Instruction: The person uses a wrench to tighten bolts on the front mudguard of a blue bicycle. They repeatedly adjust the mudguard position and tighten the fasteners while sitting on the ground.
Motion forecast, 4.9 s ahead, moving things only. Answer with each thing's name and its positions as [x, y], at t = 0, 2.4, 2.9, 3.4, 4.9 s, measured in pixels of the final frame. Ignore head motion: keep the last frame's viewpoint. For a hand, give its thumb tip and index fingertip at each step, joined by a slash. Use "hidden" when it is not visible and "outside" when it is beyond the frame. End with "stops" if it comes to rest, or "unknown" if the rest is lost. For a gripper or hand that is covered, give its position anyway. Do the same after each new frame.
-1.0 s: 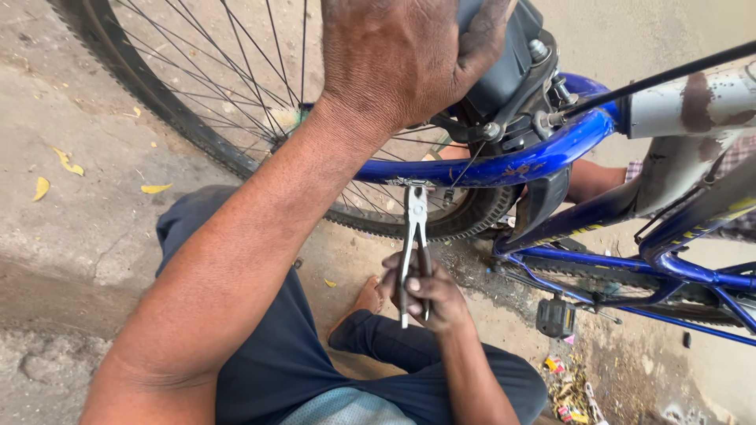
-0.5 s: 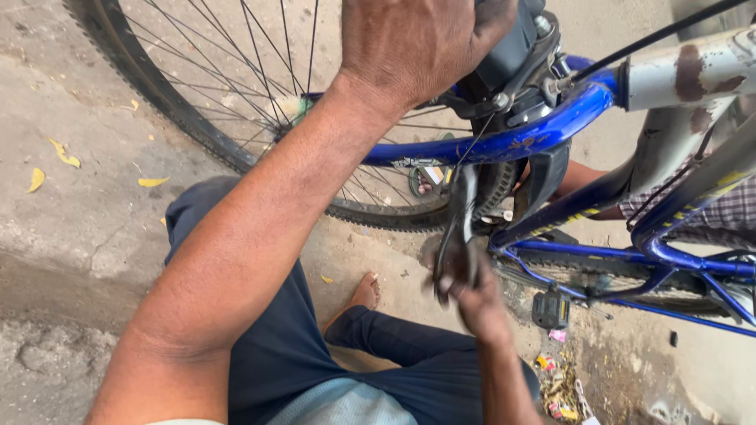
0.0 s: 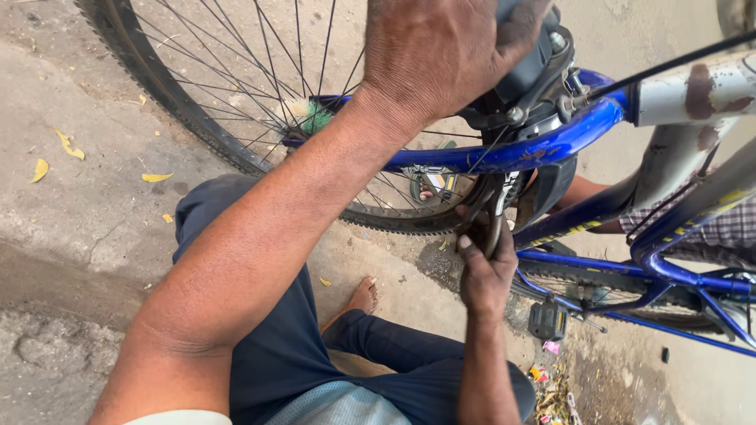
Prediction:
metal pliers: [501, 208] [493, 179] [479, 227] [404, 300] [371, 218]
blue bicycle with black front mudguard: [579, 132] hidden [576, 119] [561, 166] [504, 191]
right hand: [463, 238]/[482, 206] [449, 180]/[446, 175] [448, 273]/[446, 243] [383, 329]/[387, 295] [326, 232]/[296, 231]

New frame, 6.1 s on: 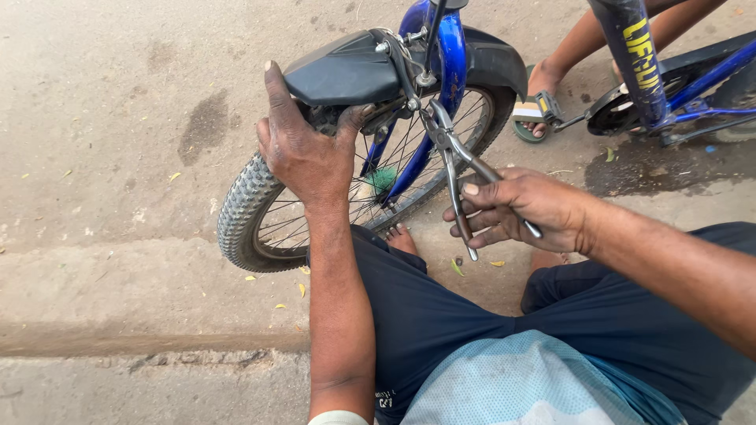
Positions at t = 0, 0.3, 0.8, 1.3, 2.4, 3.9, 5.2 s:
metal pliers: [455, 156] [464, 142] [489, 131] [479, 94] [463, 92] [420, 108] [453, 98]
blue bicycle with black front mudguard: [452, 59] [459, 55] [465, 49] [468, 36] [457, 25] stops
left hand: [370, 108]/[271, 69] [374, 104]/[283, 63] [385, 88]/[281, 44] [388, 84]/[293, 27] [315, 44]/[308, 35] [352, 79]/[287, 51] [347, 73]/[296, 8]
right hand: [470, 190]/[456, 197] [476, 169]/[469, 181] [509, 178]/[497, 176] [502, 118]/[495, 131] [490, 102]/[478, 126] [440, 131]/[425, 142] [472, 107]/[449, 143]

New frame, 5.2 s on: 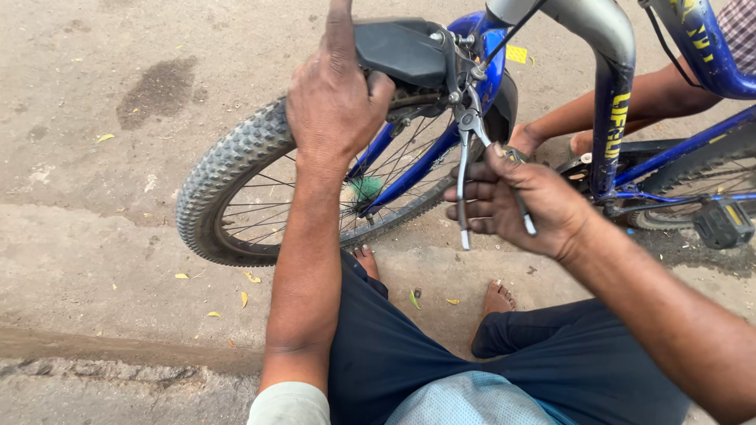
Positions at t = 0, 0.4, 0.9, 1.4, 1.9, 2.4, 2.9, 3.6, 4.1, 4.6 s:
metal pliers: [474, 132] [475, 130] [453, 135] [412, 130] [462, 191] [458, 147] [423, 145] [419, 142] [427, 132] [438, 125]
blue bicycle with black front mudguard: [491, 66] [491, 66] [483, 61] [466, 61] [488, 69] [443, 79] [366, 73] [341, 68] [353, 74] [413, 62]
left hand: [365, 77]/outside [366, 83]/[348, 5] [366, 85]/[349, 23] [397, 91]/[336, 16] [411, 102]/[353, 33] [367, 59]/[317, 40] [309, 53]/[278, 52] [288, 54]/[257, 54] [291, 51]/[264, 49] [338, 46]/[303, 43]
right hand: [492, 146]/[458, 175] [494, 149]/[465, 172] [450, 158]/[431, 158] [397, 154]/[386, 138] [456, 219]/[447, 201] [446, 188]/[445, 174] [414, 192]/[424, 158] [416, 185]/[432, 149] [424, 171]/[436, 156] [429, 160]/[435, 153]

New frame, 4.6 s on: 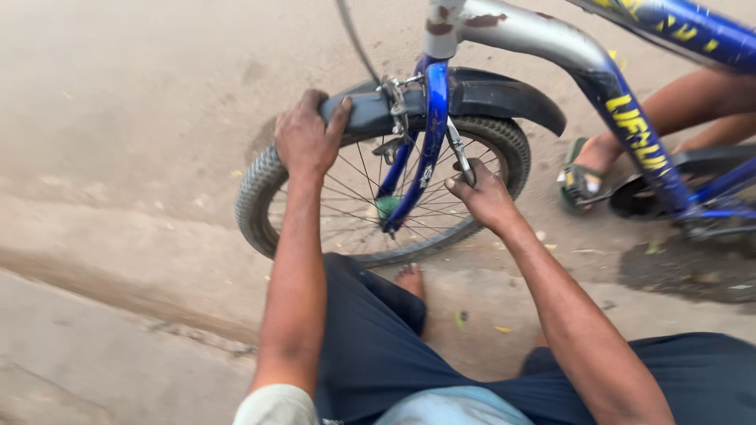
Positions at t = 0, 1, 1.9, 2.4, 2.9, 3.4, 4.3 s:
metal pliers: [458, 150] [595, 245] [549, 255] [431, 180] [378, 136] [418, 94] [439, 98]
blue bicycle with black front mudguard: [436, 97] [466, 54] [409, 49] [373, 41] [379, 31] [432, 25] [435, 23]
left hand: [346, 101]/[325, 101] [302, 171]/[270, 157] [431, 273]/[409, 223] [371, 259]/[401, 243] [366, 195]/[394, 174] [397, 140]/[420, 121] [438, 136]/[437, 135]
right hand: [449, 183]/[460, 176] [602, 250]/[581, 253] [507, 281]/[522, 256] [402, 218]/[407, 210] [404, 209]/[412, 175] [465, 237]/[503, 197] [466, 241]/[503, 202]

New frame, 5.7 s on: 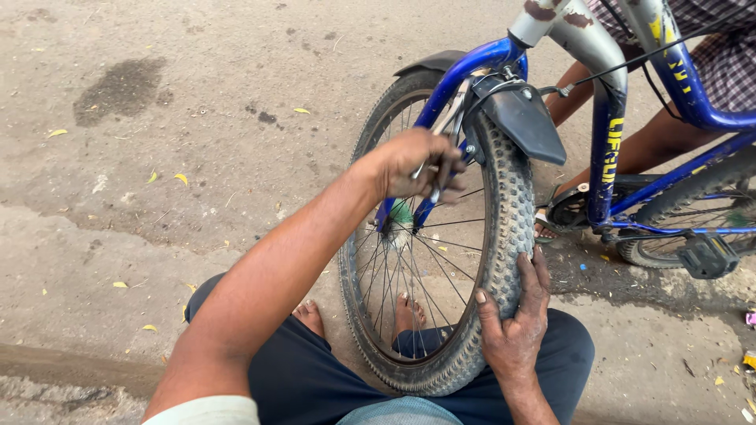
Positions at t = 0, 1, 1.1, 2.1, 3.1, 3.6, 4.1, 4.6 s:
metal pliers: [449, 120] [451, 121] [453, 116] [443, 127] [447, 122] [449, 123] [388, 203] [342, 248]
blue bicycle with black front mudguard: [487, 56] [487, 58] [487, 57] [483, 59] [480, 61] [487, 59] [491, 62] [497, 101]
left hand: [459, 154]/[459, 156] [456, 160]/[451, 164] [455, 161]/[455, 167] [445, 169]/[444, 157] [455, 155]/[454, 160] [452, 159]/[455, 144] [380, 238]/[393, 207] [316, 335]/[345, 268]
right hand: [480, 292]/[524, 257] [482, 293]/[523, 258] [483, 293]/[525, 257] [610, 138]/[640, 106] [555, 168]/[537, 140] [549, 171]/[534, 147] [504, 319]/[507, 288] [314, 331]/[333, 281]

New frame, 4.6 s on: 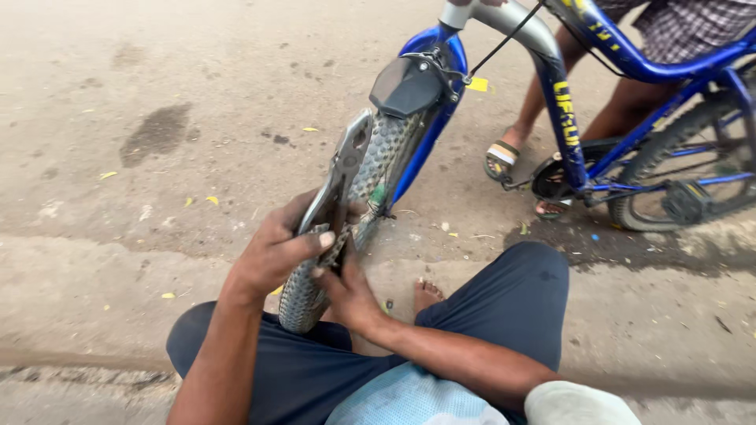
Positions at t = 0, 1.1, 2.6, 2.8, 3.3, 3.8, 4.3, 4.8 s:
blue bicycle with black front mudguard: [452, 65] [434, 66] [404, 81] [399, 78] [378, 73] [375, 79] [370, 71] [365, 64]
left hand: [326, 242]/[344, 197] [281, 107]/[261, 109] [383, 64]/[382, 31] [376, 68]/[377, 38] [355, 64]/[358, 34] [363, 70]/[364, 40] [358, 64]/[354, 26] [352, 59]/[352, 27]
right hand: [329, 261]/[342, 228] [498, 339]/[505, 331] [376, 142]/[387, 134] [369, 143]/[382, 136] [374, 160]/[395, 150] [342, 154]/[355, 153] [347, 168]/[364, 161] [454, 145]/[436, 161]

